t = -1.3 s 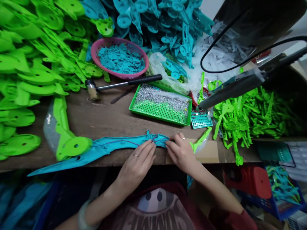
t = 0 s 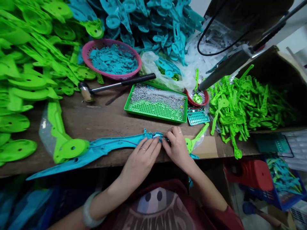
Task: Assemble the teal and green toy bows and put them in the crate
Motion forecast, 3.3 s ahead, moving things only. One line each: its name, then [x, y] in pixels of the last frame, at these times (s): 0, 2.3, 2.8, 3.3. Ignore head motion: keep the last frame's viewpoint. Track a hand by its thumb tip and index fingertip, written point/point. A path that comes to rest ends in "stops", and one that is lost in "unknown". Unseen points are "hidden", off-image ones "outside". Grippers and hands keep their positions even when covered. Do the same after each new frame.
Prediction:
teal bow body with green limbs: [119, 143] [130, 139] [109, 144] [133, 143]
left hand: [154, 153]/[161, 143] [144, 157]/[154, 154] outside outside
right hand: [164, 138]/[163, 139] [169, 79]/[161, 77] unknown

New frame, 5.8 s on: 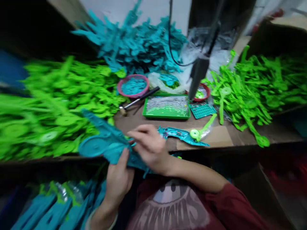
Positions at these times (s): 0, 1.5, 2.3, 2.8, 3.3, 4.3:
teal bow body with green limbs: [166, 134] [166, 134] [156, 136] [150, 138] [153, 136] [153, 135]
teal bow cover shell: [118, 147] [137, 142] [147, 135] [141, 139] [148, 136] [147, 136]
right hand: [137, 140]/[128, 137] [167, 126]/[172, 114] [167, 135]/[160, 127] [168, 137]/[163, 126] [193, 143]/[186, 127] [197, 144]/[199, 135]

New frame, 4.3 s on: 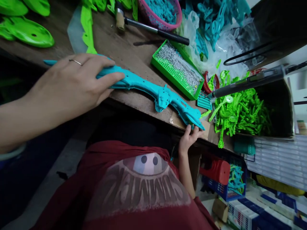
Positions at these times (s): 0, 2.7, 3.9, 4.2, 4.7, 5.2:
teal bow body with green limbs: [151, 93] [146, 98] [136, 98] [131, 102] [135, 106] [138, 104]
teal bow cover shell: [149, 88] [144, 93] [136, 96] [134, 99] [136, 101] [137, 99]
left hand: [119, 88]/[125, 74] [75, 93]/[45, 80] [95, 93]/[95, 100] [88, 94]/[92, 100] [99, 102]/[91, 103] [103, 103]/[115, 107]
right hand: [190, 128]/[195, 121] [147, 113]/[147, 89] [149, 116]/[141, 94] [149, 115]/[139, 95] [150, 116]/[143, 98] [149, 118]/[143, 99]

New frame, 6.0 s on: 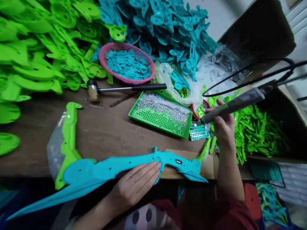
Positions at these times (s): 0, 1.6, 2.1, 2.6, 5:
teal bow body with green limbs: [134, 165] [126, 169] [125, 170] [127, 169] [128, 166]
teal bow cover shell: [133, 162] [125, 165] [123, 167] [125, 166] [125, 164]
corded electric screwdriver: [234, 106] [182, 147] [185, 144] [188, 141] [183, 207]
left hand: [149, 182]/[161, 173] [149, 183]/[160, 177] [146, 184]/[159, 178] [145, 183]/[159, 177] [159, 176]/[163, 170]
right hand: [214, 116]/[216, 107] [166, 154]/[174, 138] unknown

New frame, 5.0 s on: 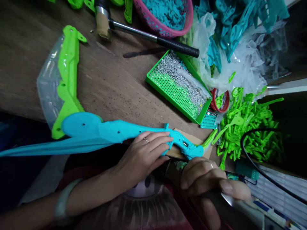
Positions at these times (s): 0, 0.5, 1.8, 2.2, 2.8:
teal bow body with green limbs: [137, 134] [135, 134] [140, 138] [140, 138] [128, 136]
teal bow cover shell: [134, 131] [133, 131] [137, 135] [137, 135] [126, 132]
corded electric screwdriver: [240, 211] [239, 211] hidden hidden [229, 205]
left hand: [168, 153]/[173, 149] [167, 153]/[172, 150] [171, 186]/[173, 186] [169, 179]/[170, 177] [158, 150]/[168, 139]
right hand: [206, 219]/[222, 188] [196, 190]/[218, 178] unknown

